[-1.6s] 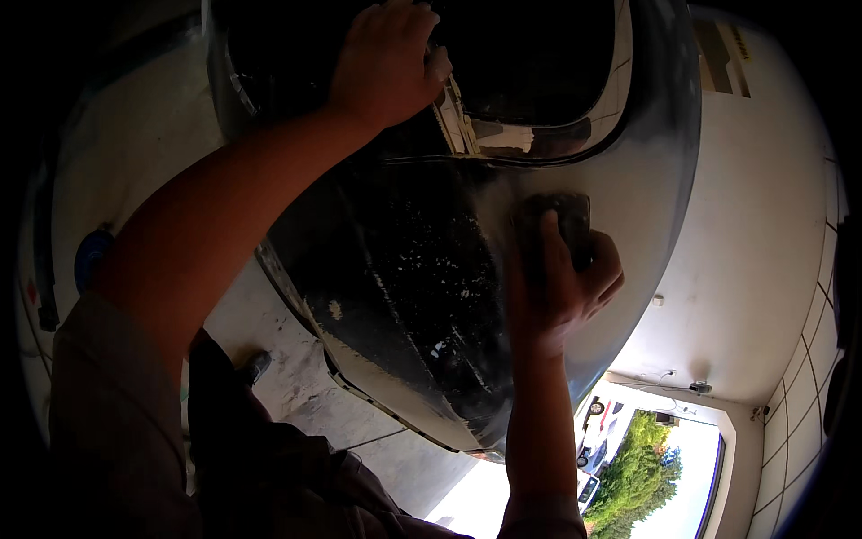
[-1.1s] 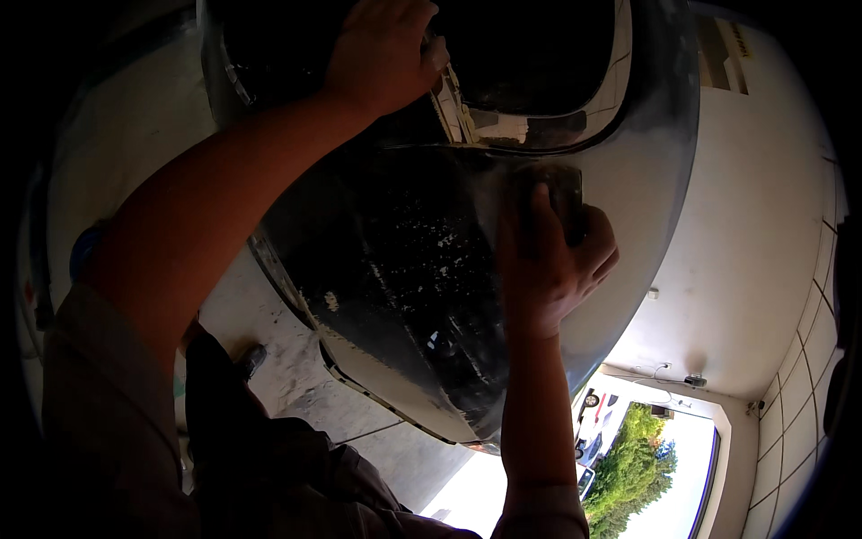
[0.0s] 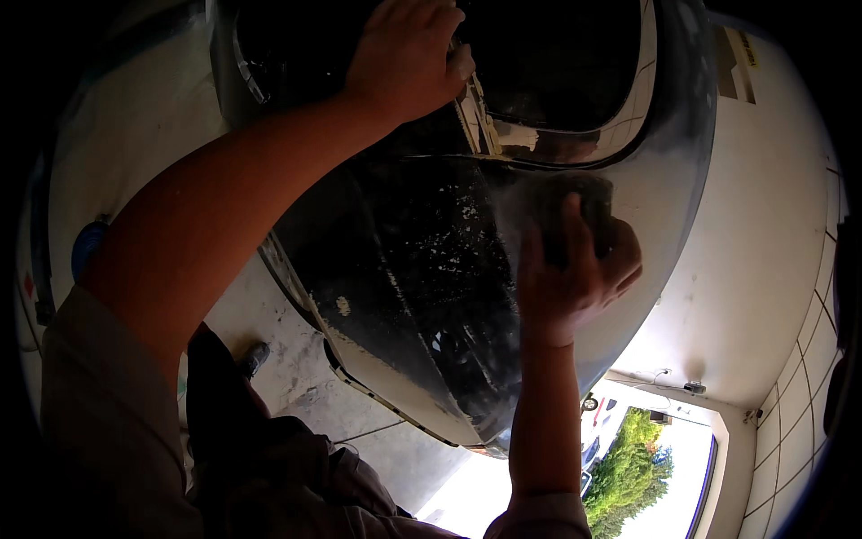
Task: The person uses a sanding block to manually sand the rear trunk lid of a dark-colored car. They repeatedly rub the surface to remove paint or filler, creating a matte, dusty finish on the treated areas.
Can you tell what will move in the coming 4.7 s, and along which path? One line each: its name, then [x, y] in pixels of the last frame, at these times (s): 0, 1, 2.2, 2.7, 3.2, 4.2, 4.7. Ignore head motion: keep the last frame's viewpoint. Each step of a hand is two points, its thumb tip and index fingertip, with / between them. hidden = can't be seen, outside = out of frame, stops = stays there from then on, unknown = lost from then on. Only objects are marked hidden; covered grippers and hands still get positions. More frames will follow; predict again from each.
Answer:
dark sanding block: [575, 213] [630, 206] [536, 178] [576, 326] [577, 379] [659, 167] [590, 295]
left hand: [453, 47]/[450, 10] [453, 43]/[450, 8] [428, 40]/[428, 6] [416, 35]/[420, 2] [394, 14]/outside [404, 23]/outside [415, 36]/[419, 9]
right hand: [540, 226]/[568, 200] [571, 215]/[599, 190] [512, 223]/[527, 190] [552, 344]/[572, 331] [551, 379]/[570, 371] [623, 194]/[651, 166] [566, 313]/[587, 298]

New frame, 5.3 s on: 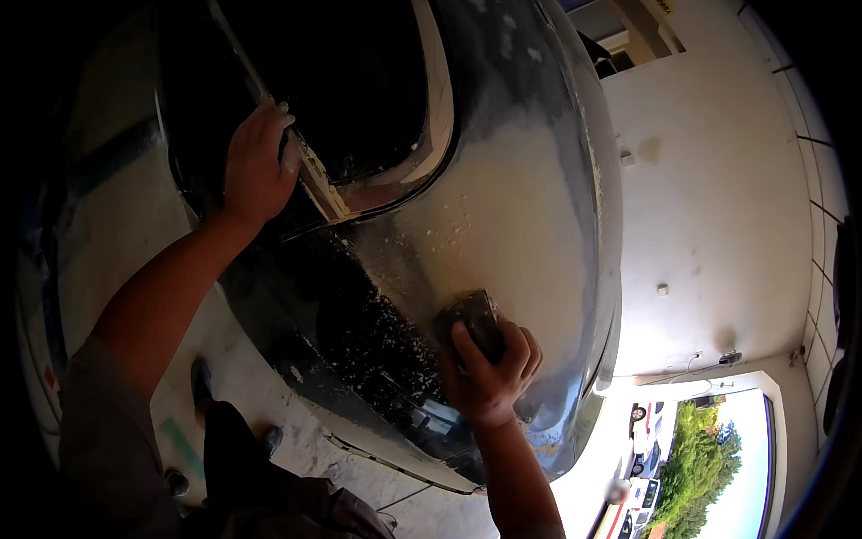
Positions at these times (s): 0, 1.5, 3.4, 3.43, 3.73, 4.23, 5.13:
dark sanding block: [471, 326] [477, 220] [554, 178] [572, 156] [441, 252] [509, 179] [391, 293]
left hand: [285, 139]/[286, 113] [293, 171]/[298, 137] stops
right hand: [453, 343]/[459, 320] [451, 225]/[484, 194] [513, 201]/[545, 169] [533, 181]/[568, 153] [412, 275]/[423, 242] [471, 210]/[503, 172] [372, 327]/[377, 297]

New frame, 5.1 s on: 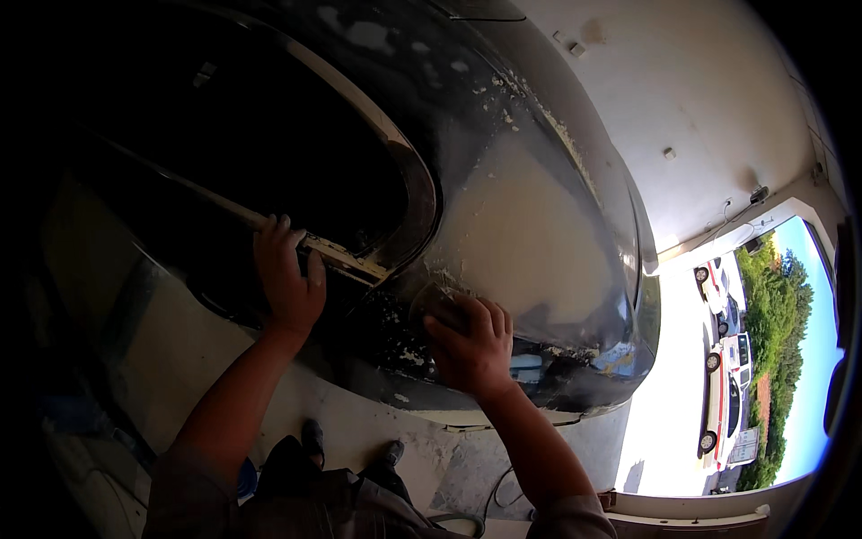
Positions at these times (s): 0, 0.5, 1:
left hand: [315, 254]/[303, 229] [486, 112]/[473, 48] [593, 333]/[612, 286]
right hand: [443, 339]/[437, 319] [494, 511]/[501, 505] [465, 531]/[466, 523]

